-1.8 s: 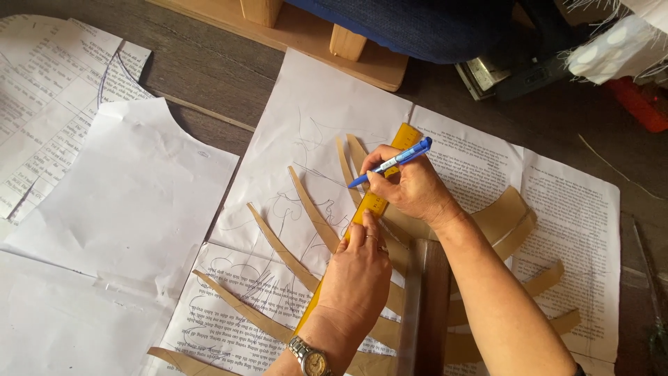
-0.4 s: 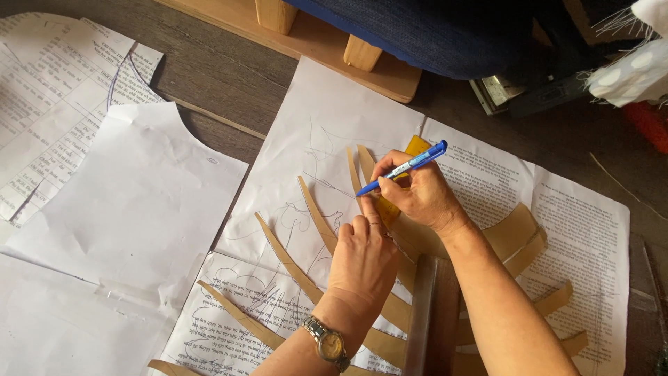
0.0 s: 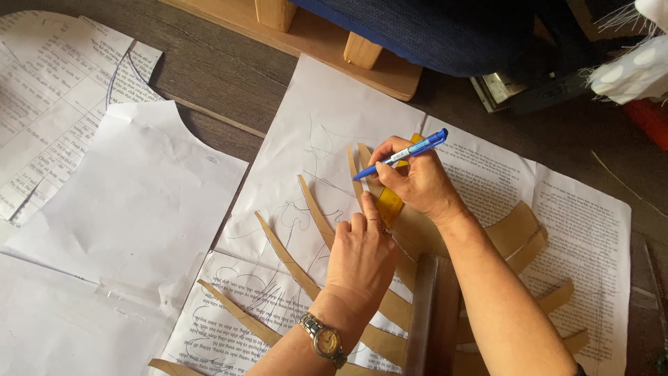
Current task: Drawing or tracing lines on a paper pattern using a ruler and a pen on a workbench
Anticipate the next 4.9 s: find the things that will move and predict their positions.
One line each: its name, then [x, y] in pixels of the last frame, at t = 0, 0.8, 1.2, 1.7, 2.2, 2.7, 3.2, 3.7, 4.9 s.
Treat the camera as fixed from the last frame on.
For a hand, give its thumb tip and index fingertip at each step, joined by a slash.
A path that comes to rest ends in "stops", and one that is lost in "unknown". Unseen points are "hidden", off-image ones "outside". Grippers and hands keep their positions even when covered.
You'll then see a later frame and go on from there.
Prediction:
blue ballpoint pen: [401, 156] [399, 156] [401, 153] [398, 151] [397, 149] [396, 147] [395, 146] [395, 142] [394, 139]
left hand: [383, 248]/[385, 251] [375, 237]/[366, 225] [377, 240]/[367, 227] [375, 237]/[365, 220] [375, 233]/[367, 216] [373, 228]/[368, 204] [372, 224]/[368, 196] [369, 224]/[368, 192] [365, 226]/[367, 195]
right hand: [378, 164]/[374, 165] [376, 167]/[371, 162] [376, 165]/[371, 161] [374, 162]/[371, 158] [374, 160]/[371, 156] [373, 159]/[370, 155] [371, 159]/[367, 154] [372, 152]/[369, 148] [373, 147]/[370, 143]

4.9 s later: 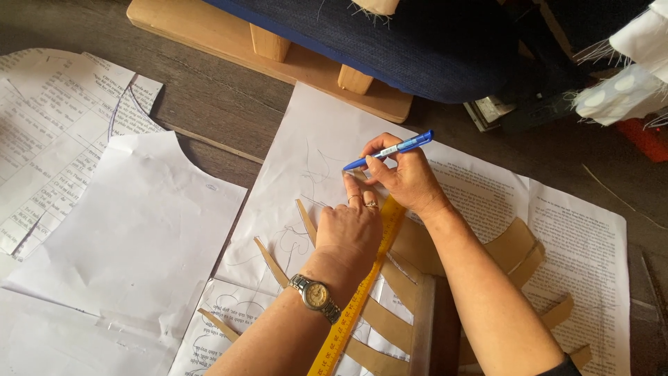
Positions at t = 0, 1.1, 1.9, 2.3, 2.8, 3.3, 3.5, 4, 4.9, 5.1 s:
blue ballpoint pen: [388, 151] [392, 155] [396, 156] [396, 157] [394, 156] [393, 161] [395, 162] [398, 169] [402, 176] [404, 179]
left hand: [363, 237]/[364, 207] [363, 229]/[355, 190] [337, 217]/[352, 189] [332, 220]/[346, 204] [333, 222]/[346, 200] [329, 219]/[344, 198] [332, 215]/[345, 196] [348, 216]/[345, 192] stops
right hand: [368, 160]/[365, 156] [369, 164]/[367, 157] [373, 165]/[370, 159] [373, 166]/[371, 159] [371, 167]/[369, 160] [372, 171]/[369, 163] [373, 175]/[371, 168] [378, 180]/[375, 177] [381, 188]/[377, 184] [383, 191]/[379, 187]

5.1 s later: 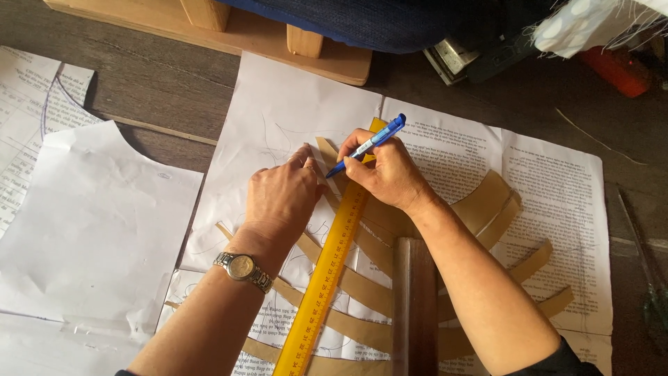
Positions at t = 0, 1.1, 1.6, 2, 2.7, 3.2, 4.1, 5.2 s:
blue ballpoint pen: [366, 146] [369, 157] [371, 155] [368, 150] [366, 157] [393, 146] [377, 164] [376, 156]
left hand: [318, 192]/[311, 164] [318, 194]/[312, 164] [318, 193]/[312, 163] [317, 193]/[312, 165] [318, 195]/[311, 166] [328, 208]/[322, 183] [376, 252]/[369, 223] [371, 256]/[368, 226]
right hand: [347, 162]/[342, 159] [352, 177]/[350, 178] [352, 171]/[348, 169] [350, 166]/[345, 163] [350, 178]/[348, 180] [365, 157]/[358, 152] [360, 180]/[356, 180] [356, 170]/[352, 170]

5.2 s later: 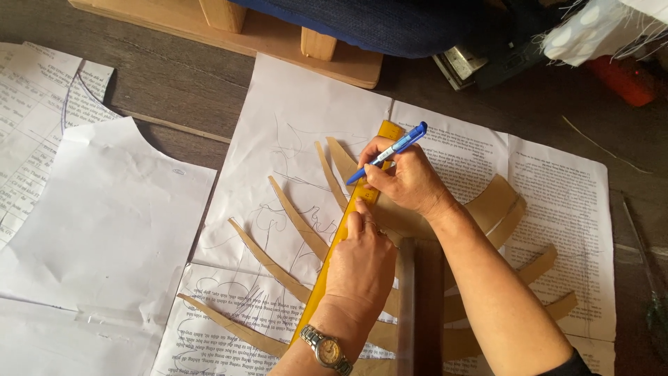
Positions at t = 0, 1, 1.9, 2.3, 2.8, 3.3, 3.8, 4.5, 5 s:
blue ballpoint pen: [386, 155] [385, 153] [381, 139] [380, 139] [379, 136] [379, 137] [376, 134] [374, 128] [373, 126]
left hand: [377, 253]/[375, 223] [380, 251]/[376, 224] [378, 251]/[375, 225] [380, 253]/[377, 233] [379, 253]/[376, 231] [381, 255]/[380, 238] [379, 255]/[377, 233] stops
right hand: [366, 167]/[362, 168] [365, 168]/[363, 168] [359, 150]/[358, 154] [357, 151]/[356, 156] [354, 145]/[356, 148] [356, 149]/[355, 153] [353, 143]/[355, 146] [352, 137]/[354, 142] [350, 136]/[351, 139]

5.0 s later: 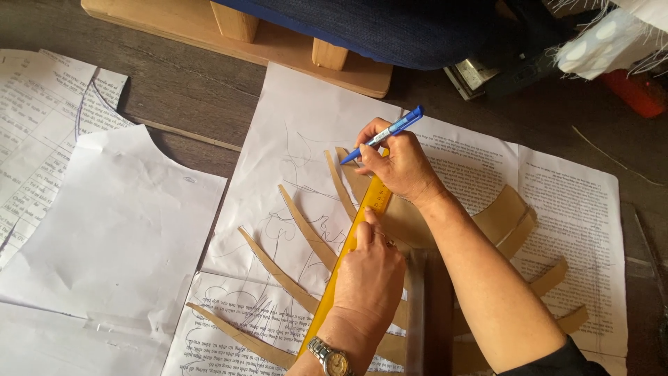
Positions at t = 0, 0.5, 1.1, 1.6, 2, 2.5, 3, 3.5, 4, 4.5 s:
blue ballpoint pen: [382, 136] [380, 130] [387, 125] [386, 121] [381, 125] [383, 124] [389, 133] [421, 142] [639, 307] outside
left hand: [388, 262]/[383, 240] [388, 263]/[383, 242] [382, 252]/[385, 252] [353, 213]/[354, 190] [353, 214]/[351, 189] [359, 216]/[352, 184] [362, 215]/[352, 179] [367, 219]/[356, 179] [365, 225]/[360, 179] outside
right hand: [359, 145]/[360, 148] [355, 140]/[357, 141] [362, 133]/[363, 131] [363, 130]/[361, 128] [360, 135]/[358, 132] [363, 137]/[361, 132] [371, 150]/[373, 149] [400, 153]/[397, 150] [589, 284]/[575, 269] outside

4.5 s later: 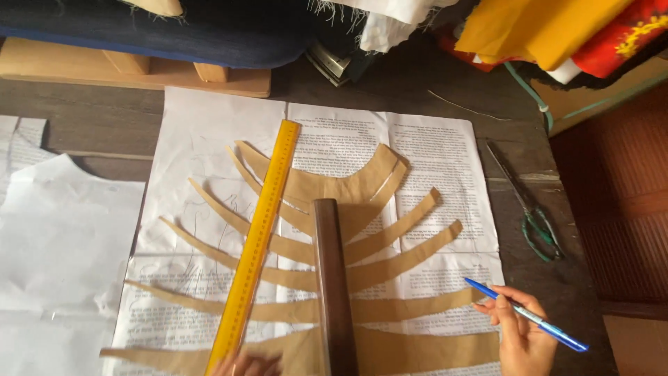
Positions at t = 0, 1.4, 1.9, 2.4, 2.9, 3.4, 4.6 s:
blue ballpoint pen: [525, 313] outside outside outside outside outside [554, 331]
left hand: [281, 357]/[281, 341] outside outside outside outside outside outside
right hand: [503, 299]/[497, 289] outside outside outside outside outside [542, 318]/[519, 304]

